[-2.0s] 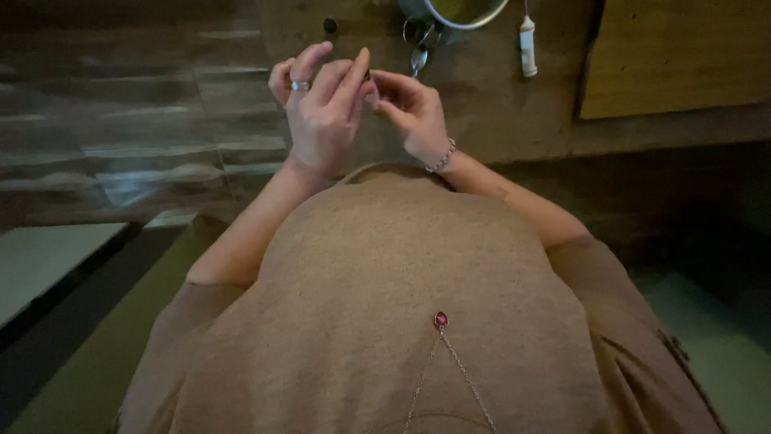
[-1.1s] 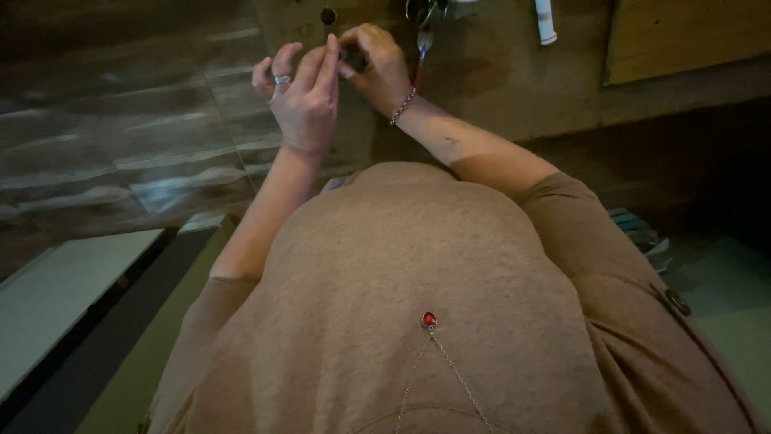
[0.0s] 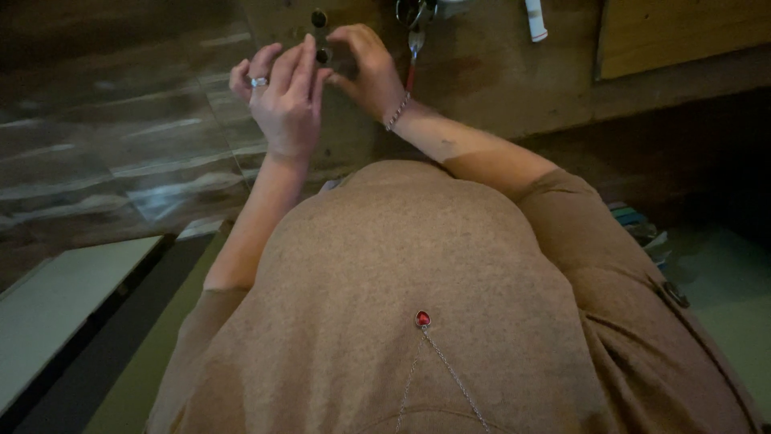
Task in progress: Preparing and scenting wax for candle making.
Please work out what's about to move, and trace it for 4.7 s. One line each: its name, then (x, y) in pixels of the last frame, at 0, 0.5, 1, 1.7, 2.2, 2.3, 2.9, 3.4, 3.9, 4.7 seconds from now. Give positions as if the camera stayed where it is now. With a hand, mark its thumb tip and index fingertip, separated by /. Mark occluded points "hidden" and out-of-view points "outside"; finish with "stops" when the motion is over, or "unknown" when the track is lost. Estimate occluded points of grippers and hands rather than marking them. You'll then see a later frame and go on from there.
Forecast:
small black-capped bottle with pale label: (322, 57) (221, 94) stops
red-handled metal spoon: (413, 61) (410, 57) (508, 66) hidden hidden hidden hidden hidden hidden (425, 25)
metal wax pot with black handle: outside outside outside (384, 8) (398, 17) (399, 17) (402, 19) (401, 18) (407, 15) (409, 17)
left hand: (324, 71)/(310, 39) (353, 94)/(342, 97) (356, 67)/(338, 37) (352, 70)/(354, 78) (356, 87)/(358, 98) (356, 88)/(360, 100) (365, 93)/(356, 95) (367, 90)/(357, 96) stops
right hand: (324, 72)/(332, 37) (397, 87)/(416, 83) (510, 86)/(513, 85) unknown

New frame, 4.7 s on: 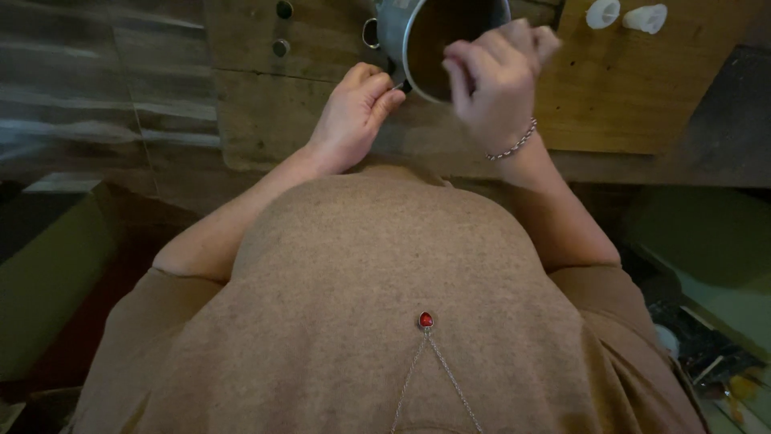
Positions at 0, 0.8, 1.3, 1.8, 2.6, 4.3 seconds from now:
red-handled metal spoon: (447, 53) hidden hidden (470, 51) (440, 64) (441, 71)
metal wax pot with black handle: (440, 42) (442, 45) (438, 45) (442, 43) (435, 40) (422, 51)
right hand: (457, 59)/(455, 54) (455, 60)/(454, 61) (463, 46)/(455, 43) (472, 55)/(468, 52) (452, 73)/(452, 67) (444, 80)/(448, 74)

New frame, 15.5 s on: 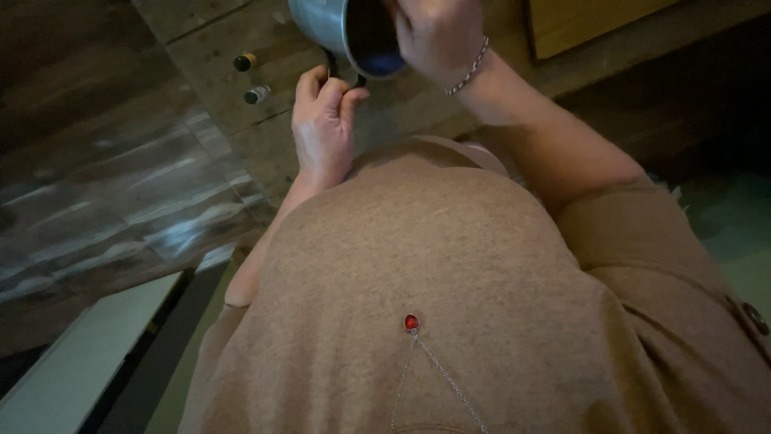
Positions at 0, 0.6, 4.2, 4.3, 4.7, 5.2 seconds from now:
red-handled metal spoon: hidden (396, 22) hidden hidden (378, 25) (402, 6)

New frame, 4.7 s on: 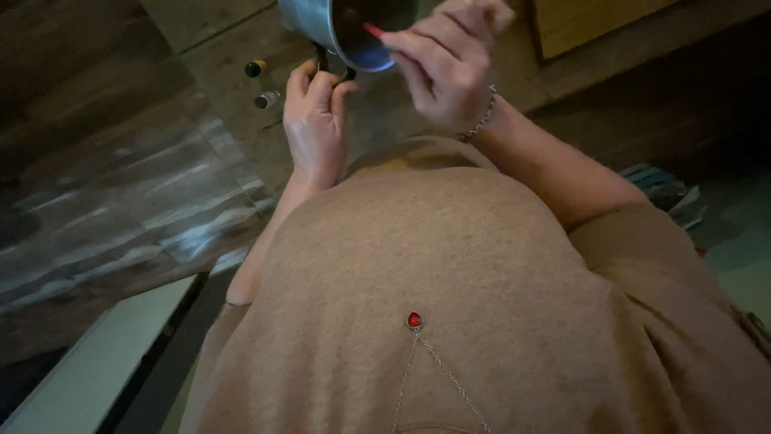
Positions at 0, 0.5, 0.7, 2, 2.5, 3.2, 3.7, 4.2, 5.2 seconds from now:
red-handled metal spoon: (367, 27) (390, 6) (390, 4) (386, 12) (389, 2) (398, 1) (387, 12) (390, 21) outside
right hand: (394, 48)/(389, 38) (414, 27)/(414, 21) (407, 24)/(412, 16) (408, 25)/(407, 21) (419, 17)/(415, 15) (425, 21)/(423, 18) (410, 33)/(411, 26) (416, 40)/(413, 34) (412, 14)/(413, 14)

